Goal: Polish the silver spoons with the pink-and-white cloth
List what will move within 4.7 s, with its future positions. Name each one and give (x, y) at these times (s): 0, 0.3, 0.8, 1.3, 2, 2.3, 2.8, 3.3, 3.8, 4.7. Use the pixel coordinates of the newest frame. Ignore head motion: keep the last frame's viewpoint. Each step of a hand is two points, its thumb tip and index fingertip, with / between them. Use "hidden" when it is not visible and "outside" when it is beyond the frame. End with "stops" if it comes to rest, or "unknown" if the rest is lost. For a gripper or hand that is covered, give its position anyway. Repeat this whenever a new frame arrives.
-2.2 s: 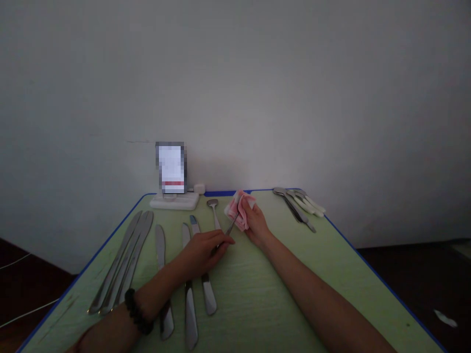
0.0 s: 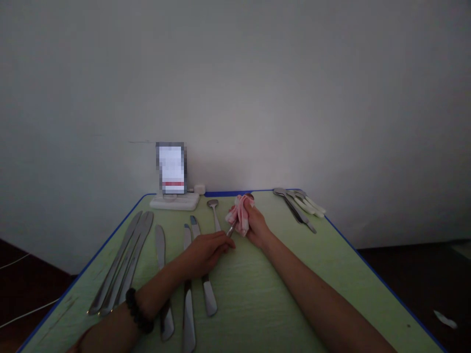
pink-and-white cloth: (241, 214) (239, 215) (241, 214) (238, 216) (238, 216) (238, 216) (236, 214) (229, 217) (227, 220) (237, 209)
silver spoon: (233, 228) (233, 225) (234, 223) (234, 218) (236, 214) (235, 214) (238, 206) (225, 218) (222, 222) (229, 219)
left hand: (226, 245)/(233, 249) (224, 243)/(233, 246) (226, 238)/(227, 235) (226, 238)/(225, 234) (225, 234)/(224, 239) (225, 234)/(224, 240) (222, 225)/(219, 236) (205, 212)/(215, 236) (219, 226)/(214, 243) (224, 230)/(224, 227)
right hand: (246, 195)/(237, 199) (243, 198)/(235, 204) (244, 197)/(237, 203) (240, 199)/(234, 205) (241, 199)/(234, 204) (240, 200)/(234, 206) (235, 204)/(233, 208) (225, 218)/(220, 213) (226, 223)/(217, 218) (239, 212)/(231, 203)

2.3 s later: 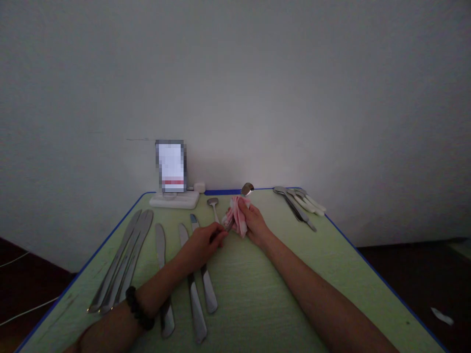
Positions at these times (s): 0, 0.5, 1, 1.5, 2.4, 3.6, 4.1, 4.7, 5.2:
pink-and-white cloth: (238, 215) (236, 213) (229, 216) (227, 218) (237, 208) (234, 209) (230, 209) stops
silver spoon: (235, 213) (238, 205) (225, 216) (222, 220) (229, 218) (227, 217) (225, 212) (225, 213) (229, 207)
left hand: (226, 233)/(224, 238) (222, 223)/(219, 234) (205, 210)/(215, 235) (219, 224)/(214, 241) (224, 228)/(224, 225) (227, 234)/(224, 235) (226, 230)/(225, 227) (227, 228)/(222, 226) (225, 228)/(222, 245)
right hand: (240, 198)/(234, 205) (235, 202)/(233, 206) (225, 216)/(220, 212) (226, 222)/(217, 216) (239, 210)/(231, 202) (243, 193)/(230, 194) (238, 205)/(229, 203) (231, 207)/(226, 206) (230, 209)/(228, 209)

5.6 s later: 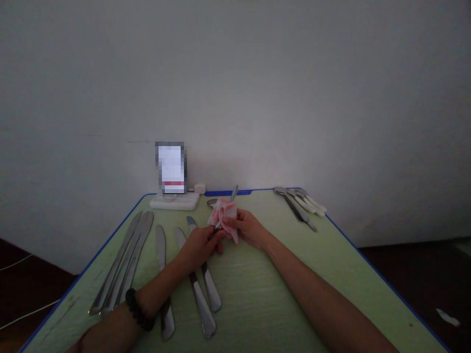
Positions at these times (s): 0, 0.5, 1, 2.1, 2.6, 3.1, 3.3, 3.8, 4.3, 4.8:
pink-and-white cloth: (224, 218) (231, 210) (242, 206) (238, 207) (236, 207) (238, 209) (237, 209) (238, 208) (230, 212) (232, 210)
silver spoon: (227, 209) (232, 210) (236, 222) (233, 211) (228, 211) (230, 212) (230, 211) (234, 215) stops
left hand: (225, 230)/(221, 249) (227, 232)/(220, 245) (227, 241)/(212, 253) (220, 222)/(224, 214) (216, 216)/(219, 222) (209, 213)/(221, 216) (215, 218)/(221, 216) (226, 232)/(223, 217) (228, 235)/(223, 218) (227, 237)/(224, 219)
right hand: (224, 220)/(222, 216) (231, 207)/(229, 207) (245, 198)/(241, 195) (249, 194)/(239, 192) (247, 195)/(239, 192) (243, 204)/(241, 199) (245, 199)/(241, 194) (247, 197)/(241, 195) (231, 208)/(228, 210) (237, 200)/(231, 202)

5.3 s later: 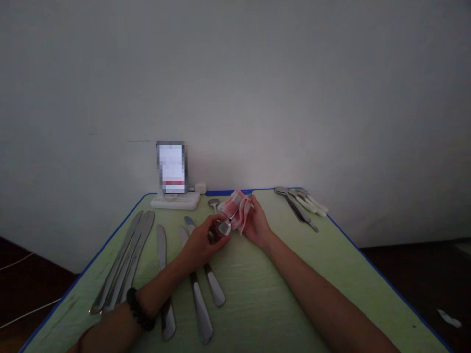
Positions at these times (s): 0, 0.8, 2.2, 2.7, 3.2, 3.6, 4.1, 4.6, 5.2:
pink-and-white cloth: (236, 210) (233, 210) (233, 212) (238, 209) (233, 209) (234, 211) (230, 221) (230, 220) (236, 212)
silver spoon: (235, 215) (235, 215) (234, 224) (237, 223) (231, 212) (219, 206) (211, 210) (200, 211) (214, 229)
left hand: (227, 237)/(226, 220) (230, 239)/(228, 223) (232, 248)/(230, 228) (232, 248)/(230, 232) (223, 226)/(220, 214) (198, 210)/(200, 200) (182, 208)/(200, 203) (206, 210)/(210, 211) (218, 217)/(219, 229)
right hand: (250, 194)/(235, 195) (237, 202)/(232, 202) (237, 203)/(231, 204) (247, 195)/(241, 195) (244, 200)/(237, 198) (242, 199)/(234, 196) (231, 210)/(227, 209) (231, 207)/(227, 206) (242, 197)/(234, 198)

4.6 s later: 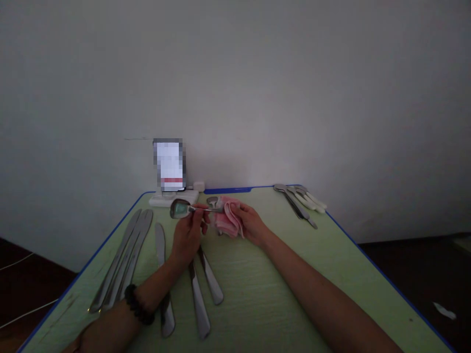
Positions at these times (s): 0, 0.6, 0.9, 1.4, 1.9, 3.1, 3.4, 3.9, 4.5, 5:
pink-and-white cloth: (229, 218) (235, 210) (235, 211) (232, 210) (232, 207) (233, 207) (232, 207) (236, 205) (235, 204) (230, 205)
silver spoon: (199, 209) (213, 227) (216, 235) (216, 234) (216, 231) (231, 234) (230, 232) (238, 229) (236, 227) (226, 223)
silver table knife: (194, 277) (194, 277) (194, 277) (194, 277) (194, 277) (181, 285) (180, 281) (178, 263) (179, 257) (179, 257)
silver table knife: (205, 261) (205, 261) (205, 261) (205, 261) (205, 261) (192, 270) stops
left hand: (204, 208)/(208, 209) (217, 215)/(218, 227) (223, 221)/(223, 233) (222, 220)/(225, 231) (220, 218)/(223, 230) (215, 272)/(210, 277) (212, 274)/(222, 247) (209, 240)/(219, 230) (237, 242)/(230, 247) (230, 229)/(229, 235)
right hand: (229, 205)/(225, 204) (241, 195)/(233, 196) (239, 197)/(230, 198) (242, 195)/(229, 201) (248, 189)/(227, 201) (232, 204)/(232, 197) (232, 204)/(233, 198) (237, 199)/(236, 195) (240, 196)/(239, 192) (236, 197)/(232, 197)

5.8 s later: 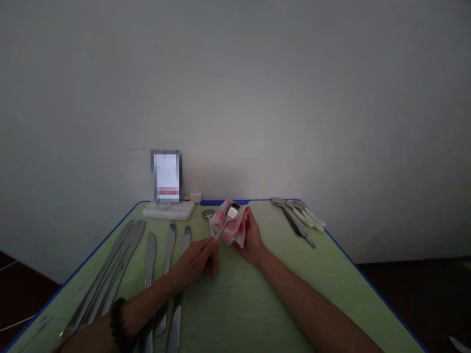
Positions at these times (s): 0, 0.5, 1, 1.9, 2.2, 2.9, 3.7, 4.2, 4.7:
pink-and-white cloth: (231, 224) (226, 227) (228, 225) (234, 222) (232, 223) (229, 226) (232, 224) (231, 226) (226, 232)
silver spoon: (222, 229) (220, 236) (221, 239) (225, 234) (226, 233) (228, 234) (229, 242) (229, 235) (226, 231)
left hand: (220, 239)/(215, 260) (221, 244)/(217, 264) (225, 245)/(215, 269) (224, 243)/(219, 261) (221, 255)/(222, 260) (228, 251)/(225, 266) (225, 272)/(216, 289) (229, 253)/(222, 276) (227, 250)/(222, 273)
right hand: (245, 204)/(225, 206) (235, 211)/(227, 221) (231, 220)/(230, 217) (244, 207)/(235, 208) (236, 213)/(233, 212) (233, 213)/(229, 216) (233, 212)/(233, 210) (232, 212)/(229, 214) (227, 220)/(224, 222)

